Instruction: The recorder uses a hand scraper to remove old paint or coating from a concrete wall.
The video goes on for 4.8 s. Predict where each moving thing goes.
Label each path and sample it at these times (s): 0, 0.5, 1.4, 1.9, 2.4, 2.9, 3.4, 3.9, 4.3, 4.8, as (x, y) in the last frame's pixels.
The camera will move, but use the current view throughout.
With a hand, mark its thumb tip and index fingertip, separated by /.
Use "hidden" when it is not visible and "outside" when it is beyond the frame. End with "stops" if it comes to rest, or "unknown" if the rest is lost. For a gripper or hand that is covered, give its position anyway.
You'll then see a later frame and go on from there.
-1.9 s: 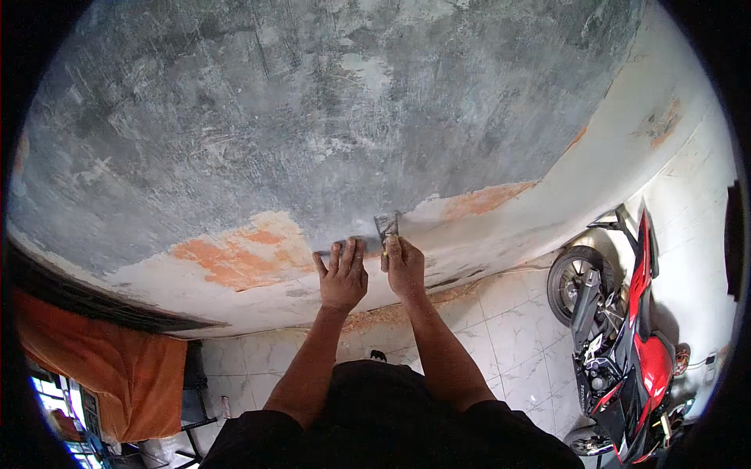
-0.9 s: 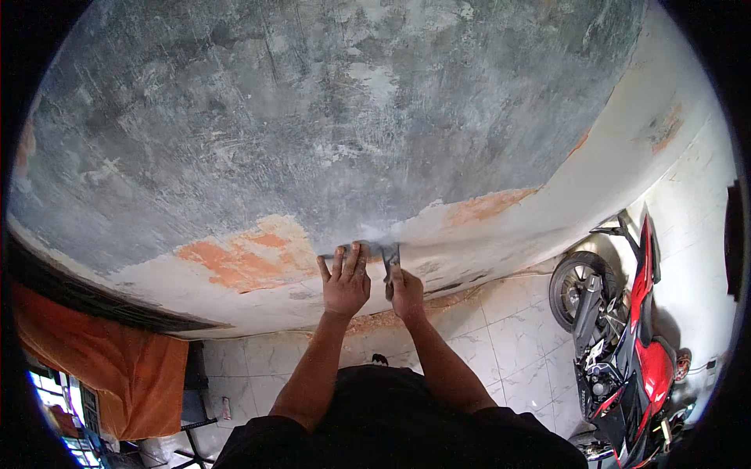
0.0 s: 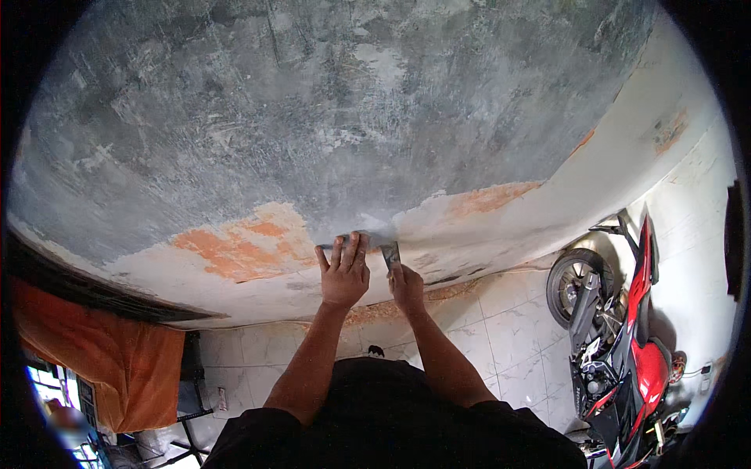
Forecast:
metal hand scraper: (394, 264) (397, 267) (400, 268) (395, 254) (392, 240) (393, 242) (398, 260) (395, 258) (395, 256) (397, 240)
right hand: (396, 259)/(391, 276) (398, 268)/(394, 283) (395, 266)/(391, 276) (395, 254)/(389, 266) (396, 243)/(388, 260) (395, 246)/(386, 261) (402, 259)/(393, 276) (397, 255)/(392, 271) (399, 253)/(390, 270) (402, 243)/(392, 262)

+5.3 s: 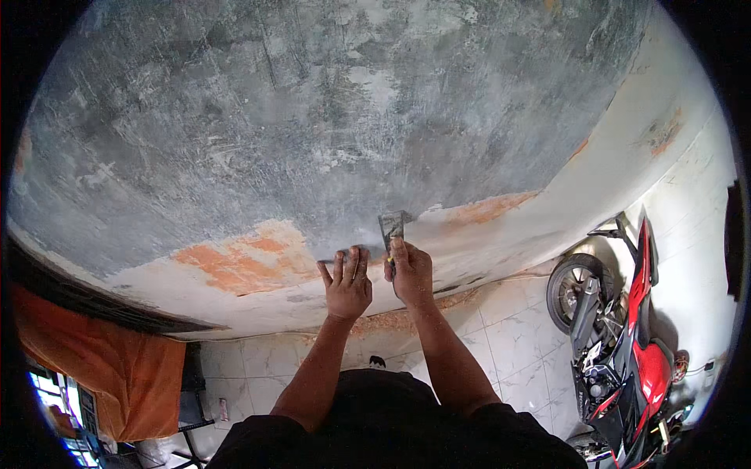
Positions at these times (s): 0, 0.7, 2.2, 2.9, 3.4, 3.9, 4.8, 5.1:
metal hand scraper: (393, 237) (390, 254) (393, 252) (396, 265) (392, 246) (398, 251) (390, 264) (392, 251)
right hand: (397, 243)/(387, 265) (394, 260)/(388, 279) (398, 256)/(389, 277) (398, 263)/(392, 283) (397, 253)/(389, 273) (401, 255)/(393, 274) (394, 264)/(390, 280) (395, 258)/(388, 272)

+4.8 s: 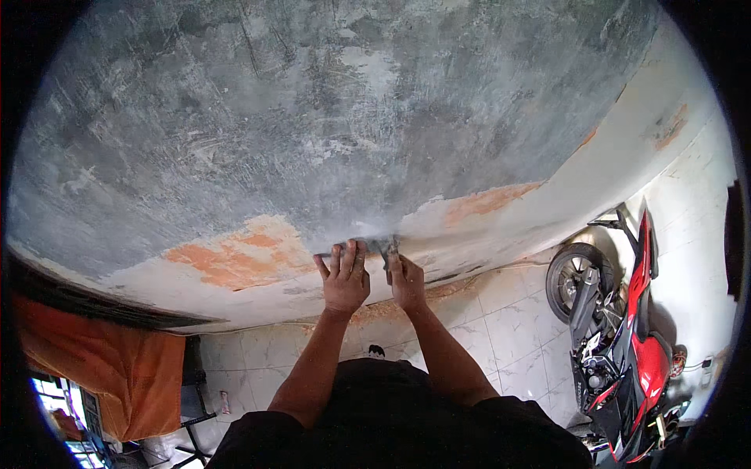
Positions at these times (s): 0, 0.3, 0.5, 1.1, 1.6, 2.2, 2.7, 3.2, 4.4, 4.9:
metal hand scraper: (390, 254) (392, 241) (395, 266) (384, 247) (391, 262) (395, 249) (396, 238) (398, 237) (381, 245) (392, 239)
right hand: (394, 255)/(390, 271) (395, 249)/(387, 263) (398, 263)/(390, 277) (391, 252)/(385, 268) (392, 261)/(385, 277) (399, 252)/(391, 269) (401, 244)/(392, 263) (401, 241)/(393, 259) (388, 251)/(382, 267) (397, 241)/(387, 257)

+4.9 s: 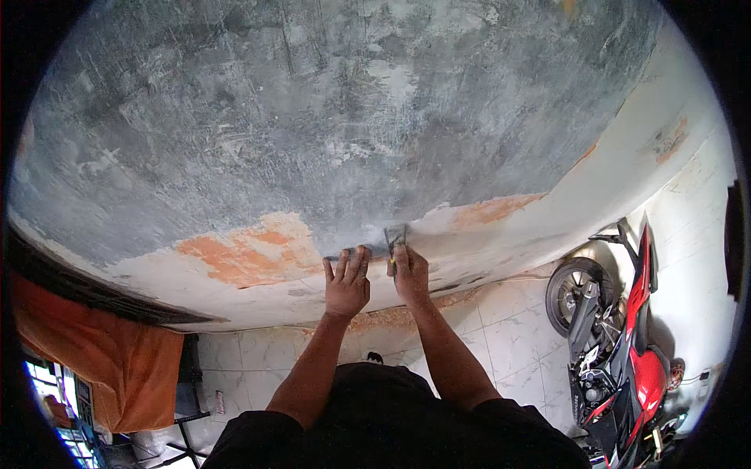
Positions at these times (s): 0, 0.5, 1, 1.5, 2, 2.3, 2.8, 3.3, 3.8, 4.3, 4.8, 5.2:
metal hand scraper: (397, 245) (397, 259) (398, 269) (401, 269) (397, 252) (401, 274) (400, 265) (398, 258) (392, 247) (394, 267) (395, 271) (397, 273)
right hand: (401, 247)/(391, 262) (400, 260)/(392, 276) (400, 265)/(394, 281) (404, 264)/(396, 280) (402, 255)/(397, 272) (402, 272)/(398, 287) (401, 265)/(397, 279) (400, 261)/(395, 276) (398, 255)/(394, 269) (395, 267)/(389, 279) (397, 268)/(391, 284) (398, 271)/(393, 286)

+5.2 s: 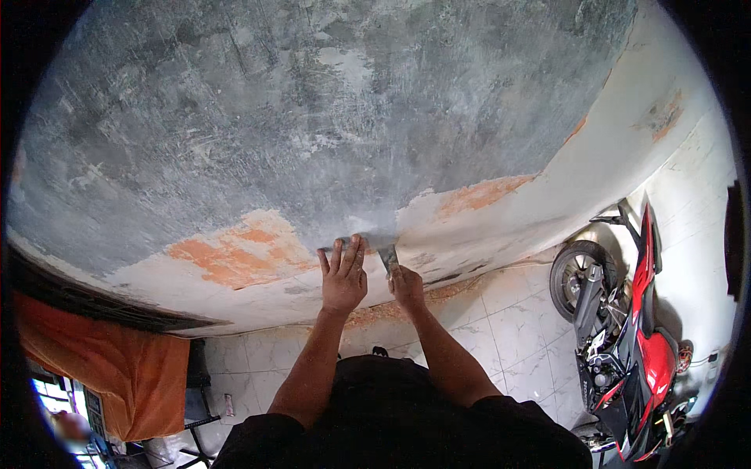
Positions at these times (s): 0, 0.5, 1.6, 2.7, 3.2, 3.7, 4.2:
metal hand scraper: (391, 264) (381, 247) (385, 265) (392, 265) (389, 248) stops

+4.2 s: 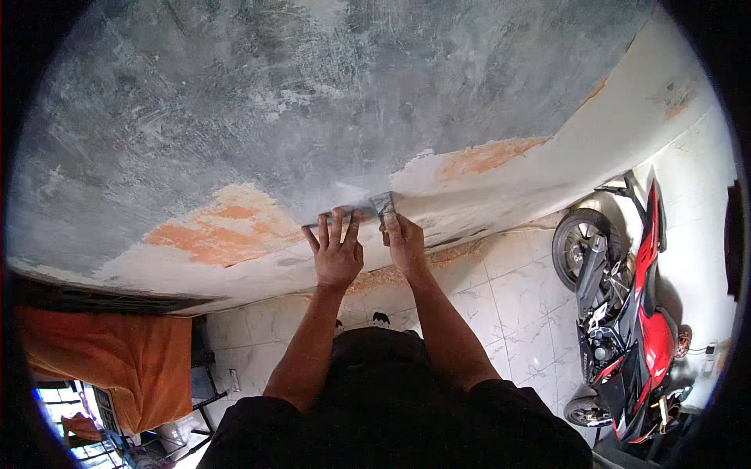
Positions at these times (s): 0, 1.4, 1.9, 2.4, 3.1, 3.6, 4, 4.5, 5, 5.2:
metal hand scraper: (386, 212) (388, 231) (375, 214) (389, 234) (393, 208) (385, 228) (385, 237) (387, 227) (389, 244) (383, 232)
left hand: (353, 240)/(357, 212) (354, 242)/(357, 215) (352, 242)/(355, 215) (354, 244)/(354, 216) (392, 241)/(386, 231) (390, 242)/(390, 249) (389, 247)/(388, 250) (394, 236)/(398, 242) (396, 257)/(397, 263) (391, 246)/(392, 254)
right hand: (390, 219)/(386, 234) (390, 230)/(389, 243) (380, 221)/(378, 233) (388, 230)/(384, 242) (397, 208)/(392, 223) (427, 180)/(414, 161) (418, 177)/(403, 161) unknown

